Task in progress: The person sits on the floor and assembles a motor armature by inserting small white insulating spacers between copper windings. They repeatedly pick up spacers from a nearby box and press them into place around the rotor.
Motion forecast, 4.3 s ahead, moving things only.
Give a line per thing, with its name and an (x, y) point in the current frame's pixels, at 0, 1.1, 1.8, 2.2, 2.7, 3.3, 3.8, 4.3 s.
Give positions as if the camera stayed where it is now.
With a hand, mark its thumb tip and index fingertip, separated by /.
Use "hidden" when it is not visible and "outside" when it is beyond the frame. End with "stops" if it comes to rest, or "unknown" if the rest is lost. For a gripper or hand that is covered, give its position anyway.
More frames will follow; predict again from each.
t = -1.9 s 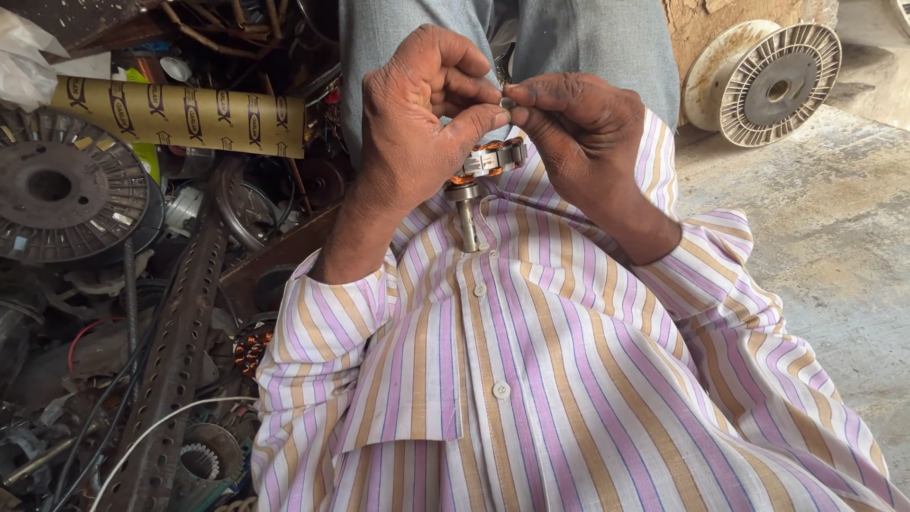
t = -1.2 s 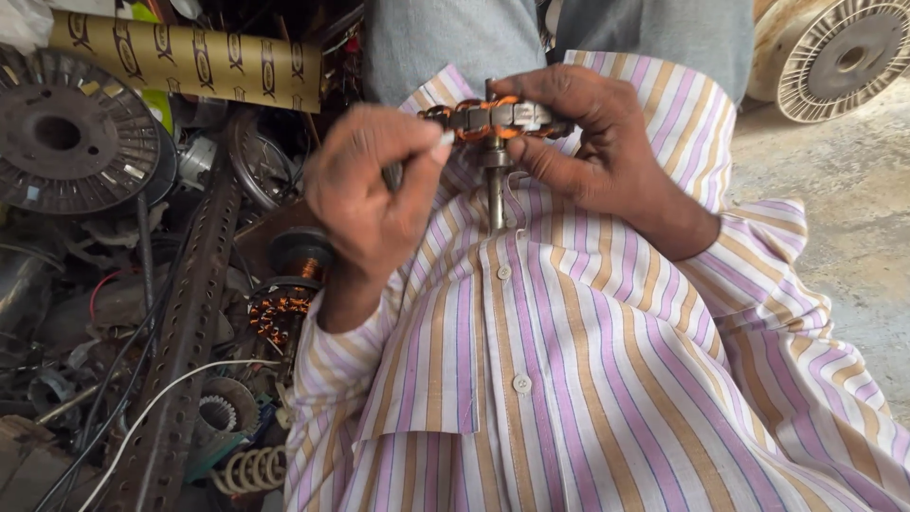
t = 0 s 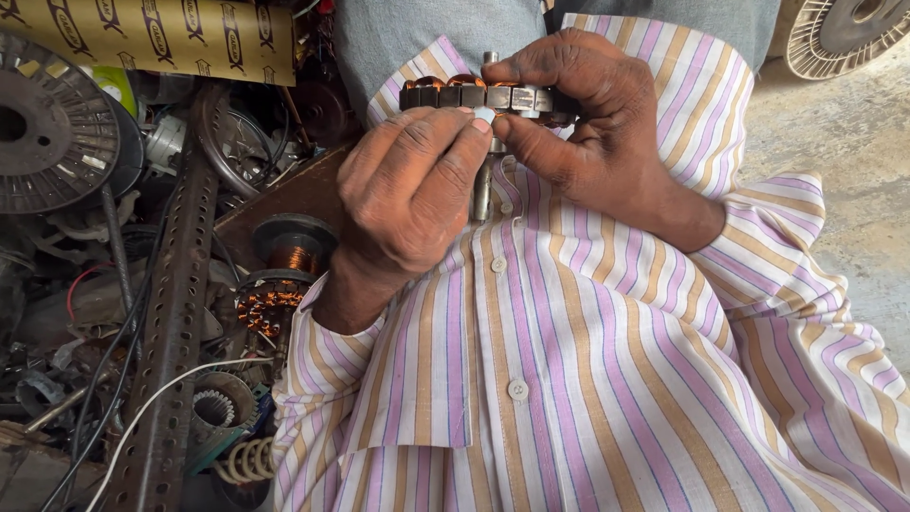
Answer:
copper-wound motor armature: (486, 100) (485, 109) (468, 134) (469, 126) (475, 120) (482, 123) (496, 117) (486, 160)
left hand: (486, 133)/(482, 120) (482, 138)/(462, 81) (451, 177)/(431, 151) (443, 190)/(429, 144) (452, 178)/(444, 148) (447, 138)/(471, 125) (451, 133)/(435, 71) (468, 181)/(464, 135)
right hand: (497, 131)/(499, 77) (488, 135)/(492, 85) (470, 187)/(477, 121) (466, 176)/(475, 96) (469, 180)/(474, 111) (490, 146)/(484, 100) (519, 129)/(511, 76) (504, 176)/(484, 135)

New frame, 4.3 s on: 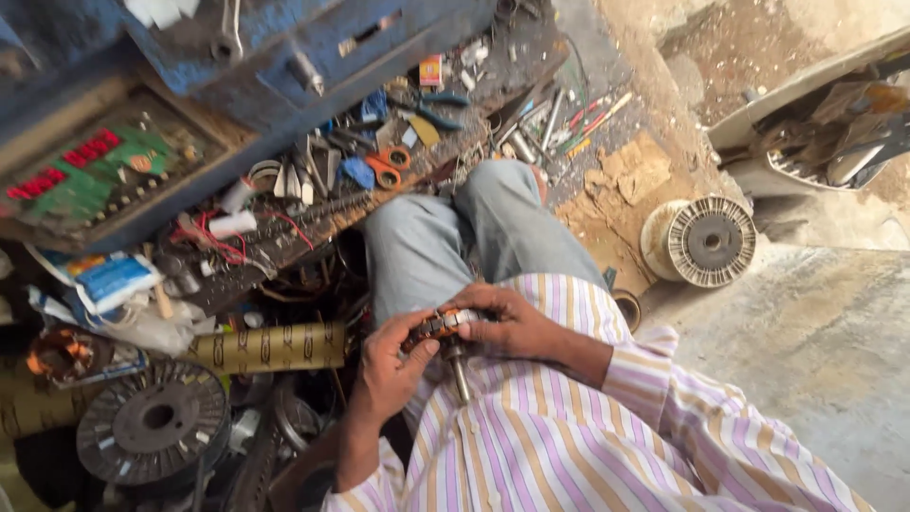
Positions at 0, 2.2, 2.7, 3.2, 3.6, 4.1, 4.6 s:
copper-wound motor armature: (445, 329) (434, 354) (442, 350) (451, 337) stops
small white insulating spacer: hidden hidden hidden (455, 292) (456, 290) (456, 288) (436, 285)
right hand: (461, 340)/(446, 319) (444, 363)/(430, 338) (447, 357)/(434, 333) (470, 292)/(467, 282) (469, 297)/(464, 287) (468, 292)/(462, 286) (447, 345)/(441, 306)

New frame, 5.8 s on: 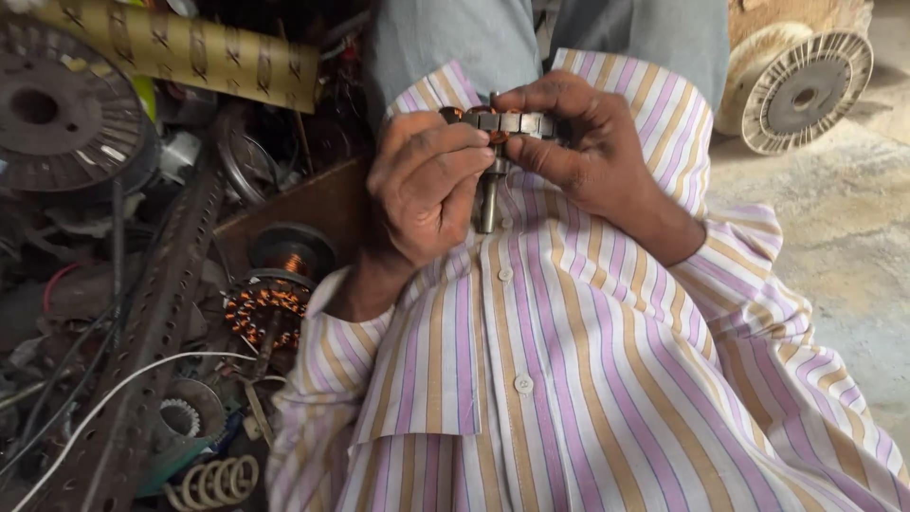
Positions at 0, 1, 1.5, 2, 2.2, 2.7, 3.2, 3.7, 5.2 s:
copper-wound motor armature: (496, 125) (500, 121) (505, 128) (505, 120) (506, 122) (536, 146) (454, 179) (468, 145) (467, 133)
small white insulating spacer: hidden (499, 130) (503, 140) (512, 128) (512, 130) (526, 141) hidden hidden hidden
left hand: (479, 159)/(489, 149) (496, 143)/(496, 130) (484, 146)/(499, 141) (504, 138)/(508, 127) (510, 146)/(509, 131) (502, 148)/(497, 108) (420, 154)/(416, 139) (424, 145)/(433, 136) (458, 149)/(454, 121)
right hand: (513, 146)/(504, 108) (516, 146)/(520, 111) (518, 152)/(521, 116) (516, 149)/(519, 112) (515, 146)/(518, 112) (510, 161)/(514, 112) (471, 179)/(464, 139) (467, 168)/(453, 113) (475, 156)/(473, 113)

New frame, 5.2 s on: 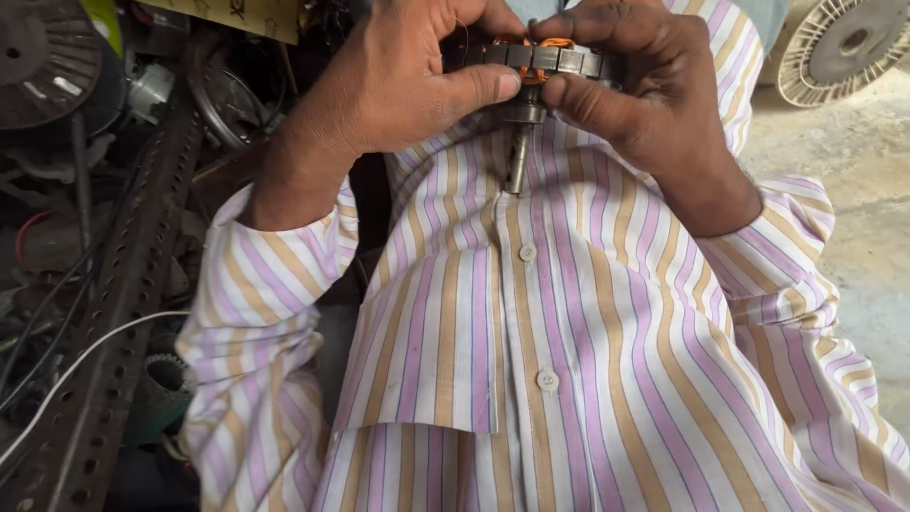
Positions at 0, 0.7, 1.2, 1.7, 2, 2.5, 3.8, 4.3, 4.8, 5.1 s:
copper-wound motor armature: (530, 65) (523, 115) (520, 111) (514, 104) (520, 98) (550, 80) (550, 80) (552, 39) (555, 25) (568, 31)
small white insulating spacer: hidden hidden hidden hidden hidden outside outside outside (546, 41) (555, 54)
left hand: (512, 86)/(510, 50) (498, 106)/outside unknown
right hand: (540, 95)/(542, 39) (539, 111)/(540, 71) (536, 108)/(529, 63) (529, 102)/(521, 62) (531, 100)/(525, 58) outside outside (565, 73)/(570, 10) (573, 66)/(575, 10) (580, 69)/(593, 15)

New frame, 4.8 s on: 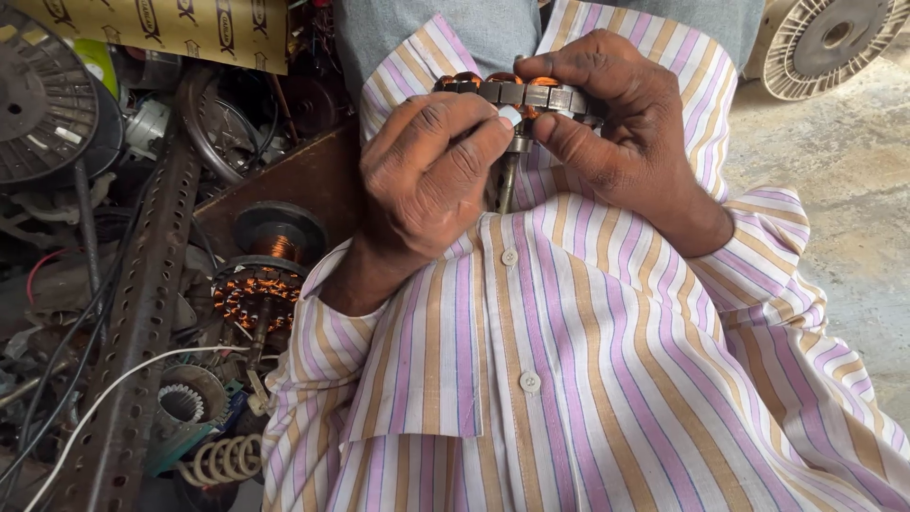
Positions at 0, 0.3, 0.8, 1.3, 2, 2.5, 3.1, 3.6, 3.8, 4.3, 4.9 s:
copper-wound motor armature: (518, 98) (530, 104) (525, 95) (525, 92) (533, 97) (520, 102) (525, 86) (526, 90) (528, 94) (527, 90) (516, 127)
small white insulating spacer: (509, 115) (518, 126) (529, 108) (529, 105) (525, 107) (522, 108) (533, 96) (522, 97) hidden hidden hidden
left hand: (499, 127)/(506, 118) (492, 130)/(513, 124) (529, 119)/(527, 109) (535, 120)/(531, 106) (523, 128)/(516, 95) (511, 103)/(508, 75) (495, 108)/(513, 87) (513, 99)/(507, 62) (513, 92)/(509, 71) (500, 115)/(523, 96) (484, 148)/(470, 78)
right hand: (538, 132)/(536, 83) (544, 135)/(552, 89) (530, 127)/(543, 77) (534, 125)/(545, 77) (533, 126)/(538, 76) (530, 118)/(539, 80) (527, 120)/(532, 63) (532, 113)/(539, 66) (529, 107)/(537, 68) (518, 119)/(519, 63) (534, 163)/(540, 104)

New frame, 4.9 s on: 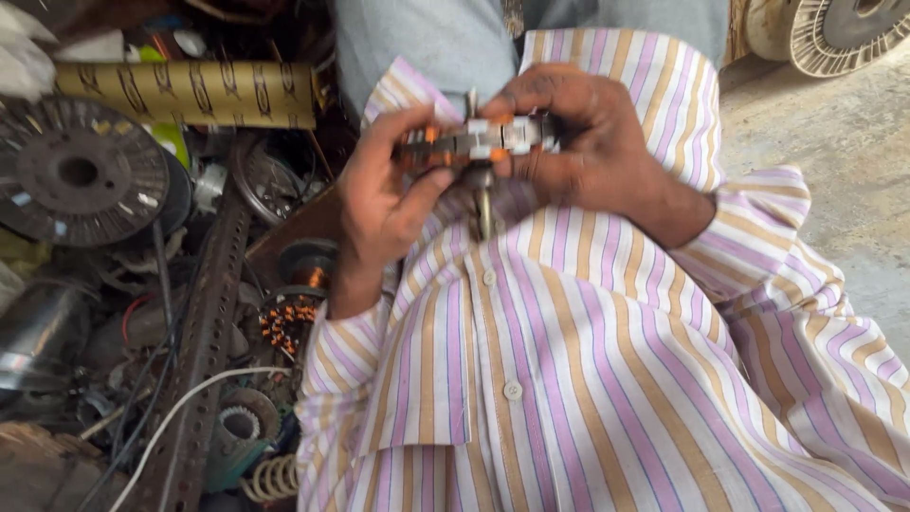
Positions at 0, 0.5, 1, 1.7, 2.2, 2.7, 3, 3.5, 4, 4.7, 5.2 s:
copper-wound motor armature: (476, 142) (476, 141) (458, 130) (467, 139) (444, 160) (457, 190) (457, 190) (457, 190) (457, 190) (446, 127) (455, 120)
small white insulating spacer: hidden hidden hidden hidden hidden (504, 95) (502, 82) (514, 86) (494, 78) (425, 148) (447, 142)
left hand: (448, 165)/(426, 106) (453, 150)/(451, 110) (452, 143)/(430, 123) (432, 133)/(403, 71) unknown
right hand: (499, 172)/(492, 119) (495, 163)/(477, 113) (471, 152)/(467, 118) (475, 152)/(468, 108) (466, 174)/(456, 135) (517, 100)/(521, 61) (524, 92)/(520, 67) (526, 85)/(523, 69) (509, 91)/(500, 66) (472, 152)/(460, 101) (476, 134)/(461, 105)

